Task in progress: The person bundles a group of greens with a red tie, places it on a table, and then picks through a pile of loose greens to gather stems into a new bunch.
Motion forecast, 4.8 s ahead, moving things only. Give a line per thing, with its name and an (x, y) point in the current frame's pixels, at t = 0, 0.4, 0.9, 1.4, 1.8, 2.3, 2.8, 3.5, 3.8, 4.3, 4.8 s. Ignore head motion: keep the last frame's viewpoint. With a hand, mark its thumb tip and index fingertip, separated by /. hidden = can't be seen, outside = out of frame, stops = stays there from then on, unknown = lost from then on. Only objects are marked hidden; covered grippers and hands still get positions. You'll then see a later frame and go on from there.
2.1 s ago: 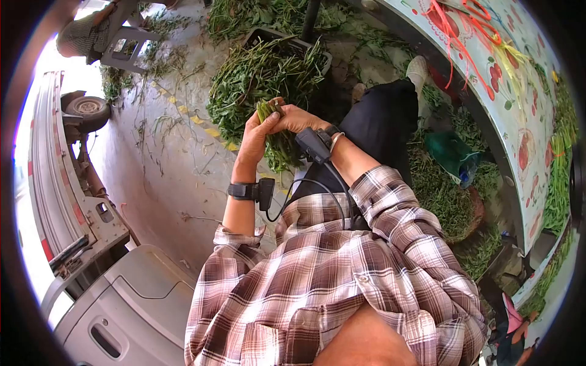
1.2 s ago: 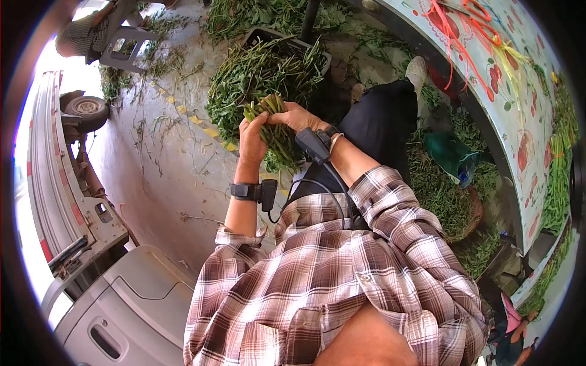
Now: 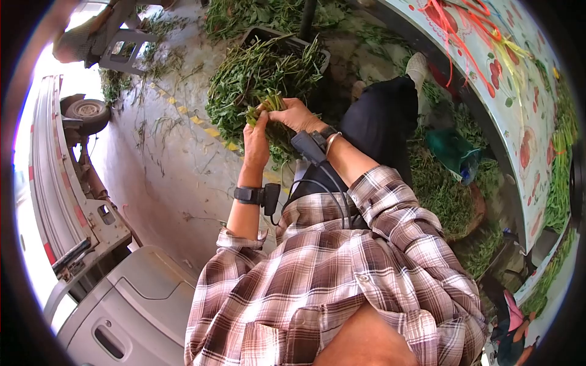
bunch of leafy green stems: (277, 132) (276, 135) (273, 134) (274, 136) (274, 138) (275, 138) (274, 137) (268, 139) (284, 155) (283, 159) (265, 121)
left hand: (266, 116)/(268, 105) (263, 112)/(267, 108) (256, 108)/(261, 104) (264, 111)/(264, 105) (258, 112)/(258, 107) (262, 110)/(262, 103) (276, 121)/(281, 108) (264, 117)/(265, 116) (299, 139)/(297, 133) (294, 140)/(291, 127) (268, 94)/(269, 92)
right hand: (266, 115)/(261, 107) (267, 124)/(260, 116) (267, 120)/(257, 108) (266, 122)/(258, 111) (268, 126)/(265, 120) (271, 127)/(270, 123) (271, 132)/(264, 121) (271, 106)/(265, 96) (263, 110)/(255, 110) (260, 126)/(256, 116) (263, 130)/(261, 114)

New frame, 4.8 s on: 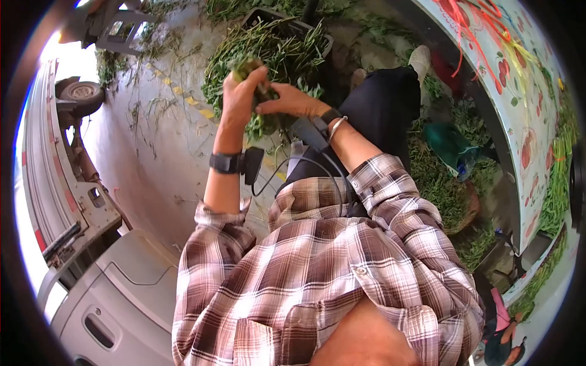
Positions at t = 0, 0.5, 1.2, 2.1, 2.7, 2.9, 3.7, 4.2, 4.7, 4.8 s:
bunch of leafy green stems: (260, 99) (284, 85) (416, 101) (436, 160) (428, 154) (432, 154) (440, 153) (445, 156) (466, 158) (470, 162)
left hand: (264, 71)/(265, 69) (298, 63)/(296, 59) (236, 121)/(238, 108) (230, 144)/(234, 135) (233, 147)/(238, 139) unknown
right hand: (257, 108)/(256, 93) (271, 97)/(269, 73) (414, 95)/(423, 92) (454, 152)/(461, 148) (446, 145)/(453, 138) (450, 145)/(456, 140) (458, 146)/(461, 140) (459, 149)/(465, 145) (472, 154)/(475, 152) (474, 157)/(478, 154)

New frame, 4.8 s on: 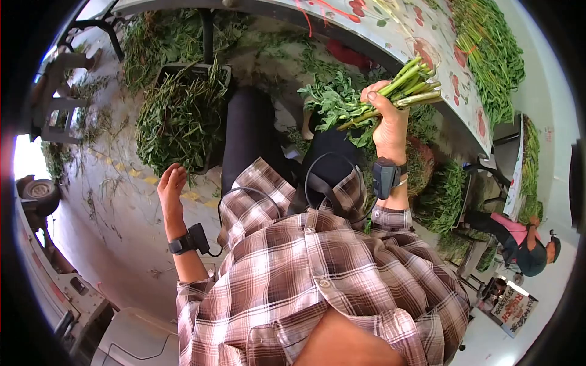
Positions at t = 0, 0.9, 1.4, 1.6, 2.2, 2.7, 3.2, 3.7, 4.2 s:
bunch of leafy green stems: (372, 102) (386, 110) (375, 107) (373, 105) (376, 108) (378, 109) (349, 96) (226, 110) (210, 136)
left hand: (174, 169)/(177, 163) (181, 151)/(184, 146) (174, 171)/(176, 166) (175, 162)/(178, 157) (176, 160)/(178, 154) (178, 158)/(180, 153) (171, 164)/(175, 158) (212, 170)/(192, 106) (225, 165)/(219, 140)
right hand: (373, 94)/(377, 90) (388, 105)/(390, 100) (378, 99)/(383, 94) (375, 97)/(380, 91) (373, 99)/(377, 93) (377, 101)/(379, 95) (346, 92)/(351, 89) (210, 122)/(210, 110) (193, 135)/(192, 126)

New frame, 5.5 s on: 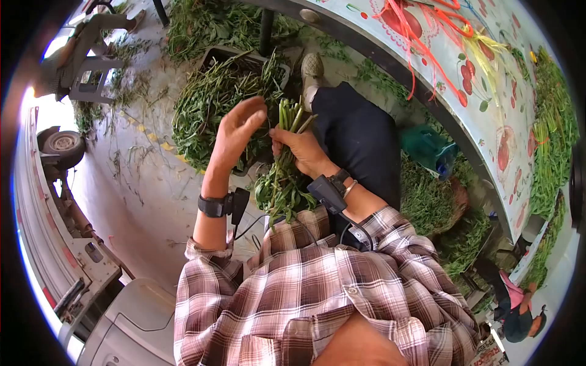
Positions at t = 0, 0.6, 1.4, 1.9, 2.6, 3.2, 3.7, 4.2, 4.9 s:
left hand: (268, 119)/(265, 104) (224, 90)/(229, 92) (269, 106)/(282, 108) (268, 99)/(287, 89) (282, 112)/(287, 100) (280, 112)/(286, 103) (280, 108)/(285, 92) (273, 113)/(285, 102) (273, 121)/(283, 109)
right hand: (271, 133)/(276, 132) (265, 144)/(269, 139) (273, 148)/(270, 130) (271, 152)/(269, 139) (274, 148)/(272, 133) (275, 150)/(273, 137) (275, 145)/(274, 133) (276, 145)/(275, 128) (278, 139)/(278, 127)

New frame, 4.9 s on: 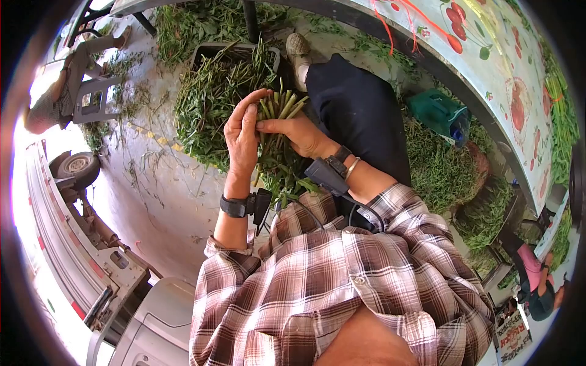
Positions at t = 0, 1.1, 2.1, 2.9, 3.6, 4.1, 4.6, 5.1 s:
left hand: (252, 105)/(261, 91) (257, 101)/(260, 87) (258, 115)/(244, 93) (268, 112)/(259, 88) (261, 107)/(244, 88) (266, 84)/(267, 74) (271, 94)/(272, 91) (274, 99)/(272, 90)
right hand: (261, 122)/(259, 110) (263, 128)/(258, 117) (263, 130)/(254, 120) (261, 130)/(253, 118) (257, 137)/(249, 119) (258, 138)/(254, 128) (259, 136)/(257, 125) (260, 133)/(255, 113)

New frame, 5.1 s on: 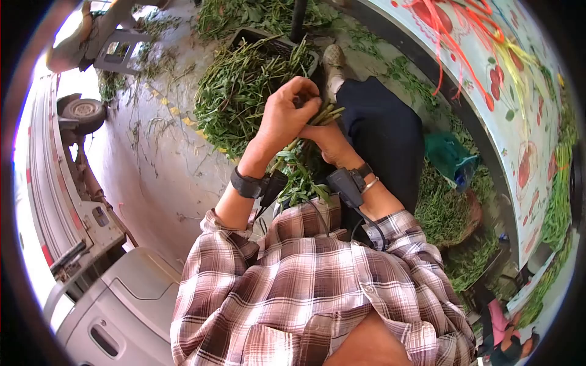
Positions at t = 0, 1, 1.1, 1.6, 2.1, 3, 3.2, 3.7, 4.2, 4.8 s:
bunch of leafy green stems: (303, 154) (311, 139) (309, 138) (308, 136) (308, 136) (309, 137) (309, 137) (309, 137) stops
single leafy green sprig: hidden hidden hidden hidden hidden (224, 87) (225, 86) (228, 85) (215, 106) (303, 108)
left hand: (317, 101)/(317, 93) (230, 89)/(228, 84) (233, 86)/(232, 82) (249, 94)/(248, 89) (232, 97)/(227, 91) (221, 89)/(218, 86) (223, 88)/(220, 84) (228, 83)/(228, 81) (212, 78)/(219, 79) (306, 87)/(315, 91)
right hand: (294, 130)/(293, 110) (307, 106)/(311, 112) (306, 107)/(311, 112) (303, 109)/(306, 111) (303, 110)/(305, 112) (301, 111)/(305, 112) (302, 110)/(306, 112) (300, 111)/(304, 112) (299, 114)/(304, 111) (297, 120)/(299, 107)

